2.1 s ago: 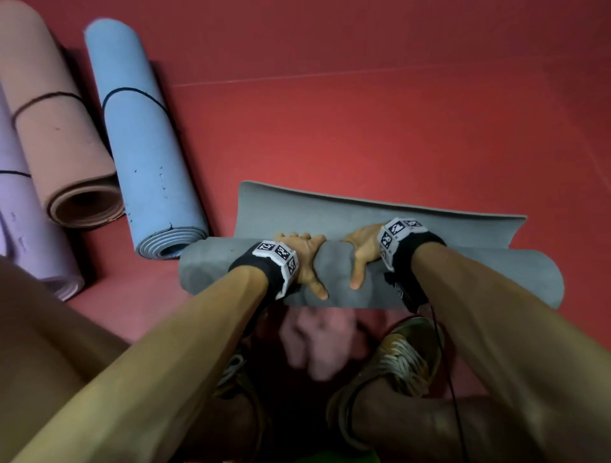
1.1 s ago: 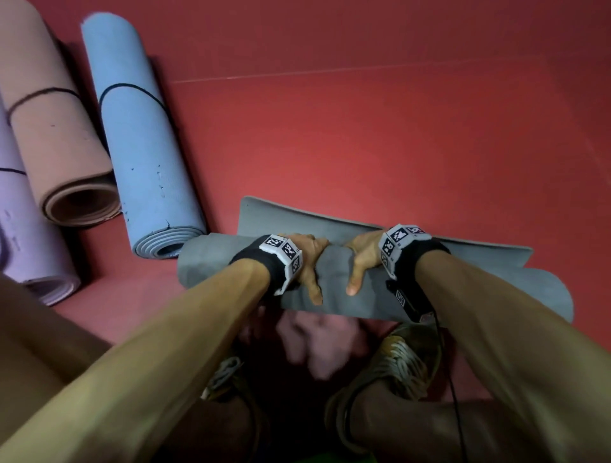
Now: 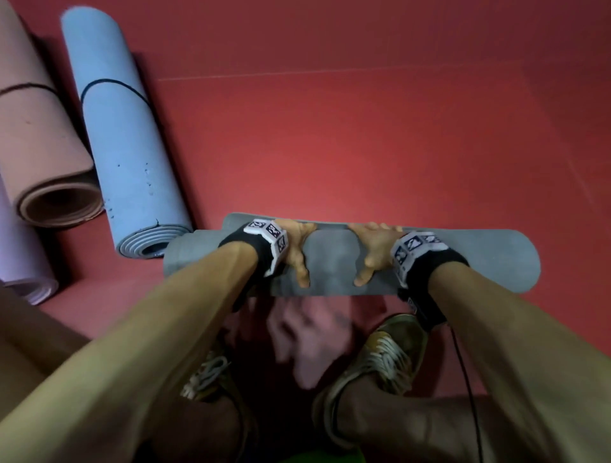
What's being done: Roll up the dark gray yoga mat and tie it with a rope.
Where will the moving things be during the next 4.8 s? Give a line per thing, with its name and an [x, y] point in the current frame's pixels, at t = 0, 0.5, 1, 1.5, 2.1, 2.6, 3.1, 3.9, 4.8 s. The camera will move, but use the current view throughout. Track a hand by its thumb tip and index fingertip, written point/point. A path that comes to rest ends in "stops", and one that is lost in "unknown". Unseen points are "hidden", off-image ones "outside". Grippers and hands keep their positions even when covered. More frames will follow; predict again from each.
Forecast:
dark gray yoga mat: [348, 260] [350, 255] [348, 252] [306, 122] outside hidden hidden outside outside
left hand: [303, 285]/[324, 242] [303, 275]/[321, 213] [311, 275]/[309, 236] [274, 197]/[242, 159] outside outside unknown
right hand: [357, 286]/[349, 228] [358, 282]/[354, 232] [354, 275]/[354, 213] [305, 130]/[363, 124] outside/[17, 25] outside unknown

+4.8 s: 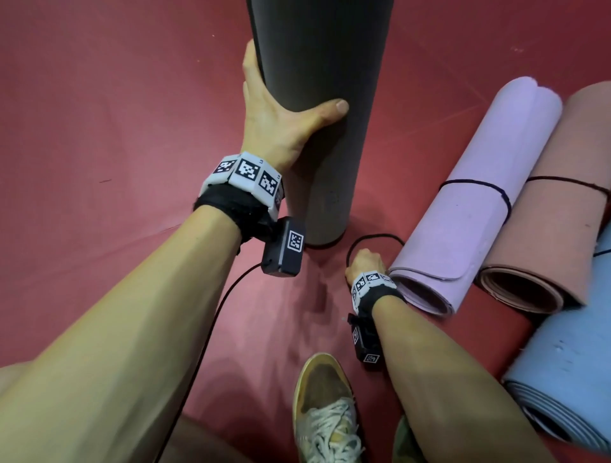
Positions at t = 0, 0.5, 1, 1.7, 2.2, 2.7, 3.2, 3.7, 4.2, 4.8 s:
dark gray yoga mat: [320, 95] outside outside outside [358, 59] [348, 51] [366, 37] outside [349, 52] [366, 61]
black rope loop: [365, 241] [401, 158] [492, 14] outside outside hidden hidden outside [352, 42] [357, 129]
left hand: [343, 105]/[266, 48] [374, 135]/[292, 49] outside unknown
right hand: [353, 270]/[358, 267] [426, 97]/[416, 80] outside unknown

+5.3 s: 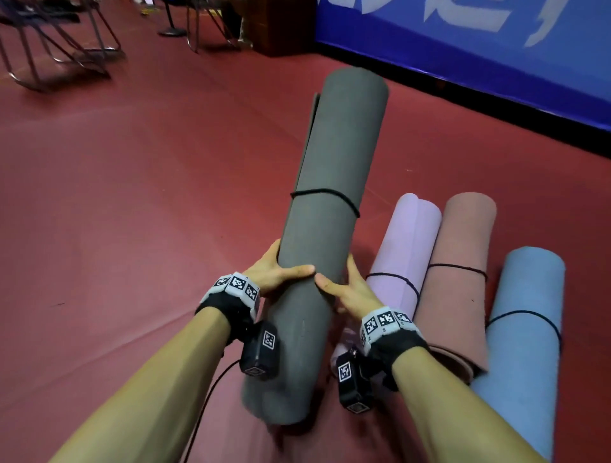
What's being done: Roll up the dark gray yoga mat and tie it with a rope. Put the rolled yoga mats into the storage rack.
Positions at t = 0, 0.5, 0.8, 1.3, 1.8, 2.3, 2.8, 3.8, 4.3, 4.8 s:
dark gray yoga mat: [318, 239] [315, 308] [309, 307] [322, 312] [322, 315] [329, 313] [371, 259] outside hidden hidden
lavender yoga mat: [399, 267] [399, 267] [399, 267] [399, 267] [395, 282] [406, 272] [424, 237] [493, 120] outside outside
black rope loop: [327, 192] [332, 246] [323, 254] [331, 263] [332, 265] [334, 250] hidden hidden hidden hidden
left hand: [315, 272]/[295, 246] [315, 292]/[299, 282] [310, 343]/[287, 298] [288, 462]/[306, 359] [285, 414]/[311, 374] [309, 367]/[321, 314] [348, 229]/[345, 189] outside unknown
right hand: [313, 277]/[332, 250] [318, 309]/[336, 308] [320, 330]/[320, 321] [348, 384]/[344, 341] [371, 355]/[365, 329] [414, 330]/[403, 292] [489, 241]/[473, 201] outside unknown

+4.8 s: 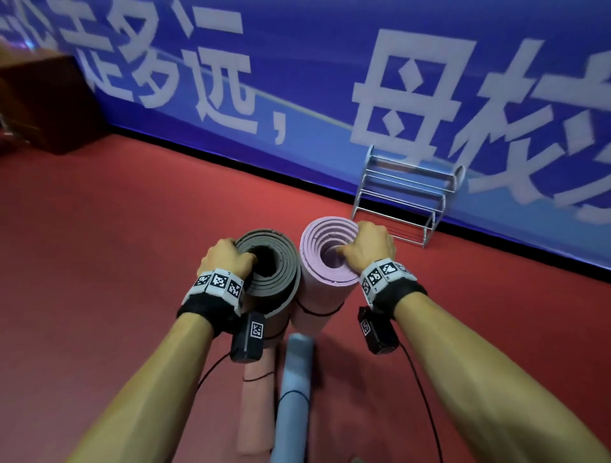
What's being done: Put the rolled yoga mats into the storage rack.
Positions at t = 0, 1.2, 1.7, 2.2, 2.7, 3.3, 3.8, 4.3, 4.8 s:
dark gray yoga mat: [268, 284] [405, 128] [418, 84] [410, 89] [396, 108] [386, 142] [382, 147] [381, 154] [379, 153]
lavender yoga mat: [325, 272] [435, 133] [445, 84] [433, 91] [416, 111] [409, 133] [406, 133] [404, 145] [398, 155]
black rope loop: [274, 335] [402, 151] [419, 109] [408, 106] [395, 122] hidden hidden hidden hidden
left hand: [254, 261]/[245, 255] [400, 107]/[395, 105] [414, 60]/[409, 60] [407, 71]/[403, 71] [393, 100]/[389, 100] [380, 137]/[374, 137] [376, 143]/[369, 143] [376, 152]/[368, 151] [375, 153]/[367, 152]
right hand: [337, 248]/[352, 241] [450, 107]/[462, 103] [456, 52]/[471, 45] [443, 65]/[453, 59] [426, 98]/[432, 99] [413, 130]/[421, 133] [411, 133]/[417, 137] [406, 146]/[413, 152] [400, 157]/[407, 163]

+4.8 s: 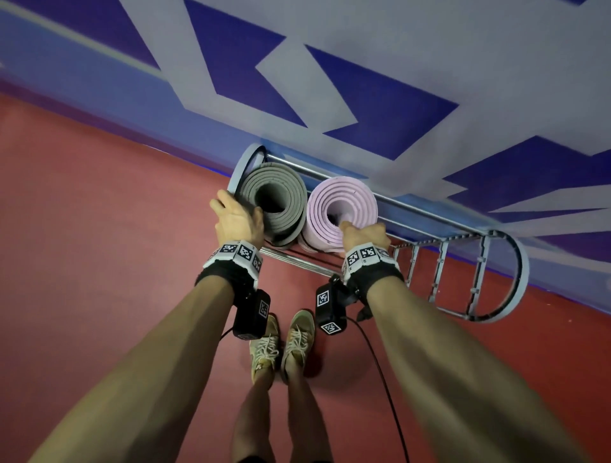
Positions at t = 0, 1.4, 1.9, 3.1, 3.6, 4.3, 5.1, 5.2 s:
dark gray yoga mat: [274, 203] [269, 308] stops
lavender yoga mat: [338, 214] [326, 299] stops
left hand: [258, 210]/[232, 202] outside outside outside outside unknown
right hand: [343, 218]/[365, 231] outside outside outside outside unknown

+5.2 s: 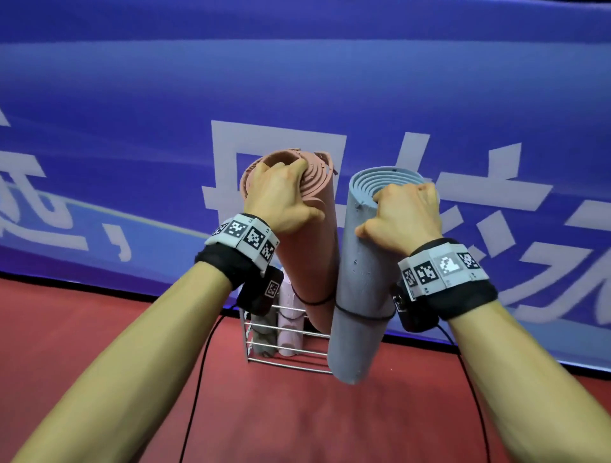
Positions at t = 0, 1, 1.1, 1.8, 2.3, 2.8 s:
salmon pink yoga mat: [304, 239] [308, 192] [309, 193] [324, 192] [326, 209] [323, 237]
light blue yoga mat: [370, 274] [336, 173] [338, 171] [347, 167] [349, 197] [346, 234]
left hand: [327, 214]/[301, 185] [323, 198]/[312, 184] [323, 203]/[312, 190] [327, 223]/[322, 209] [327, 247]/[329, 236] [326, 277]/[326, 271]
right hand: [365, 222]/[383, 221] [350, 172]/[356, 166] [351, 170]/[358, 163] [351, 192]/[360, 186] [346, 228]/[354, 226] [342, 266]/[349, 262]

